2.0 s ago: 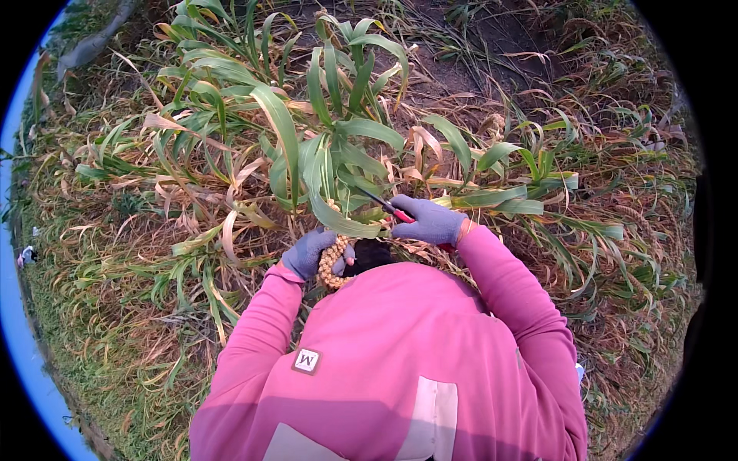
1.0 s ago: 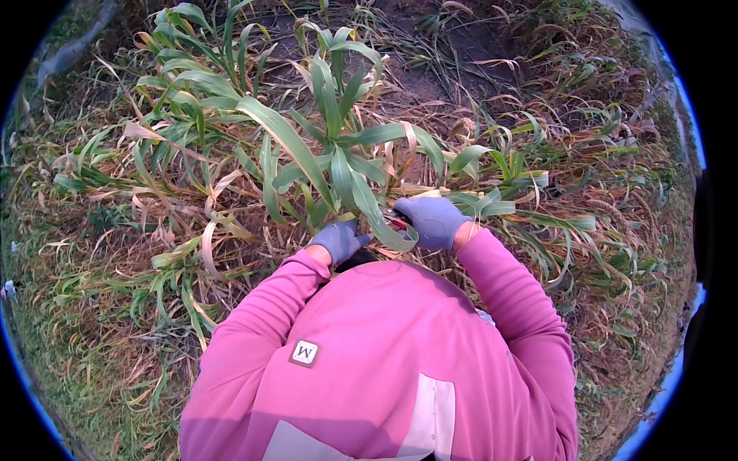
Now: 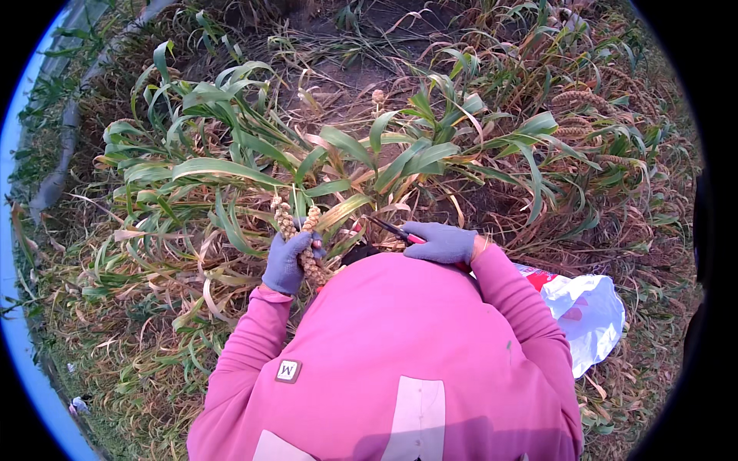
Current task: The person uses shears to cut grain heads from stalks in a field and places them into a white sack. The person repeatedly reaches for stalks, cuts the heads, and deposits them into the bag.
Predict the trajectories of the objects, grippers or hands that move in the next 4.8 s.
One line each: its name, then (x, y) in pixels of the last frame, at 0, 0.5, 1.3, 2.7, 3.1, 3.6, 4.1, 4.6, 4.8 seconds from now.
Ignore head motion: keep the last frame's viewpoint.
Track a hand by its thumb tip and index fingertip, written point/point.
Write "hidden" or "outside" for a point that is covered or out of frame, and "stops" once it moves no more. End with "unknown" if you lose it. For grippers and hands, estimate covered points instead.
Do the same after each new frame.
red-handled pruning shears: (406, 235) (324, 238) (480, 286) (486, 275) (484, 274) (465, 217) (437, 212) (427, 210) (460, 228)
bunch of millet heads: (302, 240) (288, 271) (611, 246) hidden hidden hidden hidden hidden hidden
curved millet head: (378, 98) (378, 98) (378, 98) (378, 98) (386, 93) (462, 142) (448, 132) (445, 111) (421, 71)
left hand: (305, 236)/(308, 224) (294, 270)/(298, 262) (609, 276)/(619, 250) (381, 159)/(383, 153) (375, 95)/(375, 110) (440, 147)/(438, 155) (412, 175)/(436, 158) (422, 148)/(428, 151) (395, 94)/(402, 99)
right hand: (408, 254)/(408, 243) (330, 252)/(327, 245) (477, 297)/(465, 291) (478, 294)/(476, 285) (475, 291)/(480, 277) (457, 240)/(468, 227) (435, 233)/(447, 223) (425, 226)/(437, 209) (456, 244)/(469, 235)

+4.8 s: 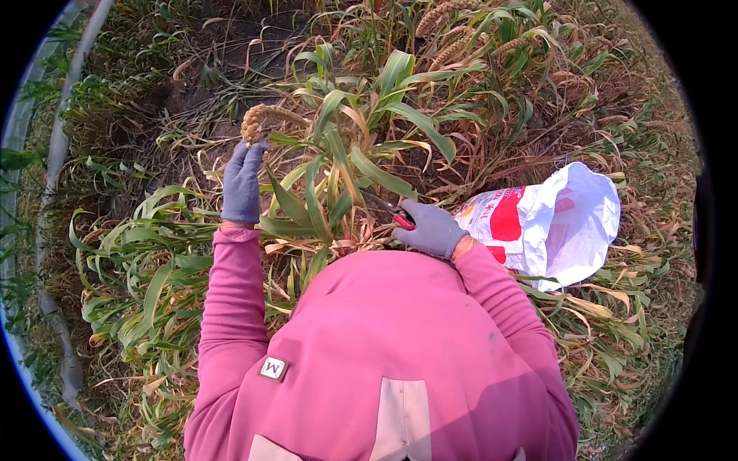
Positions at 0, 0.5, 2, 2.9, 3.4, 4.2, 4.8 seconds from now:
red-handled pruning shears: (397, 214) (457, 276) (453, 282) (437, 298) (429, 296) (432, 287) (421, 278)
curved millet head: (261, 116) (512, 116) hidden hidden hidden hidden hidden
bunch of millet heads: hidden hidden hidden (438, 276) (392, 212) (387, 240) (415, 249)
left hand: (257, 150)/(267, 148) (490, 156)/(484, 165) (446, 208)/(445, 208) (393, 291)/(384, 286) (389, 235)/(384, 236) (377, 274)/(372, 270) (395, 264)/(391, 258)
right hand: (400, 231)/(409, 214) (450, 284)/(457, 277) (445, 286)/(444, 290) (433, 305)/(436, 308) (426, 302)/(431, 301) (432, 298)/(438, 294) (427, 291)/(429, 280)

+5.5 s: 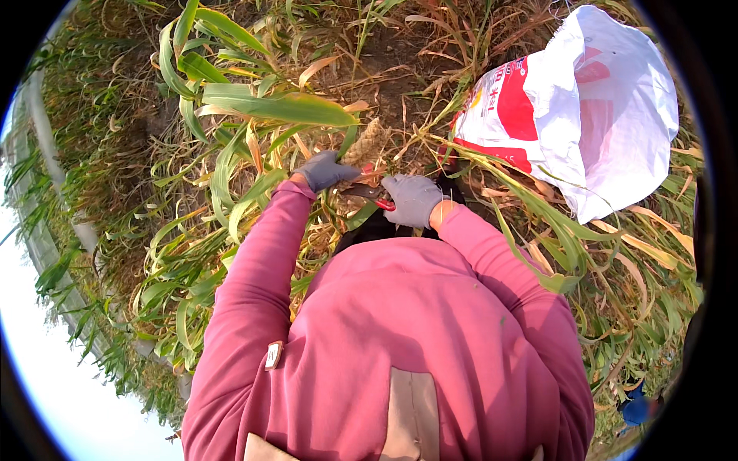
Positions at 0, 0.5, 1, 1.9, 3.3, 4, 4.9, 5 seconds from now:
red-handled pruning shears: (374, 196) (359, 209) (352, 202) (403, 207) (398, 170) (371, 212) (433, 146) (428, 150)
bunch of millet heads: (366, 145) (311, 144) (309, 151) hidden hidden hidden hidden hidden
left hand: (358, 172)/(344, 168) (312, 163)/(318, 159) (311, 166)/(314, 163) (683, 147)/(681, 135) (355, 144)/(359, 140) (327, 140)/(343, 143) (325, 102)/(327, 100) (324, 102)/(326, 102)
right hand: (392, 212)/(394, 187) (375, 222)/(379, 204) (361, 215)/(367, 199) (409, 220)/(417, 205) (385, 168)/(388, 167) (373, 225)/(375, 214) (433, 172)/(445, 138) (433, 176)/(444, 140)

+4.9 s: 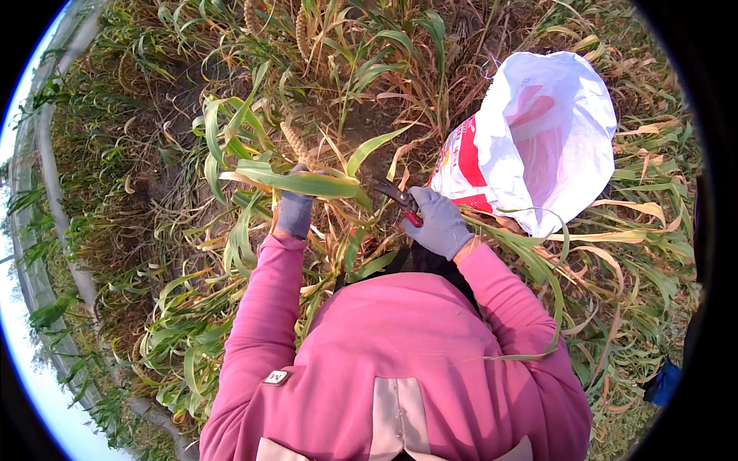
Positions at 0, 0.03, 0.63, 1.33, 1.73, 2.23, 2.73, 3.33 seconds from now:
red-handled pruning shears: (404, 203) (400, 206) (390, 227) (436, 238) (418, 234) (420, 230) (433, 222) (445, 222)
slender millet head: (297, 145) (300, 150) (350, 110) hidden hidden hidden hidden hidden
left hand: (316, 173)/(318, 172) (316, 173)/(317, 173) (380, 158)/(381, 156) (354, 242)/(355, 245) (304, 338)/(304, 338) (322, 314)/(323, 313) (333, 318)/(333, 315) (342, 305)/(342, 297)
right hand: (406, 224)/(413, 195) (406, 227)/(412, 196) (397, 247)/(405, 228) (438, 252)/(448, 241) (423, 242)/(428, 234) (425, 239)/(425, 228) (450, 240)/(451, 228) (458, 236)/(457, 218)

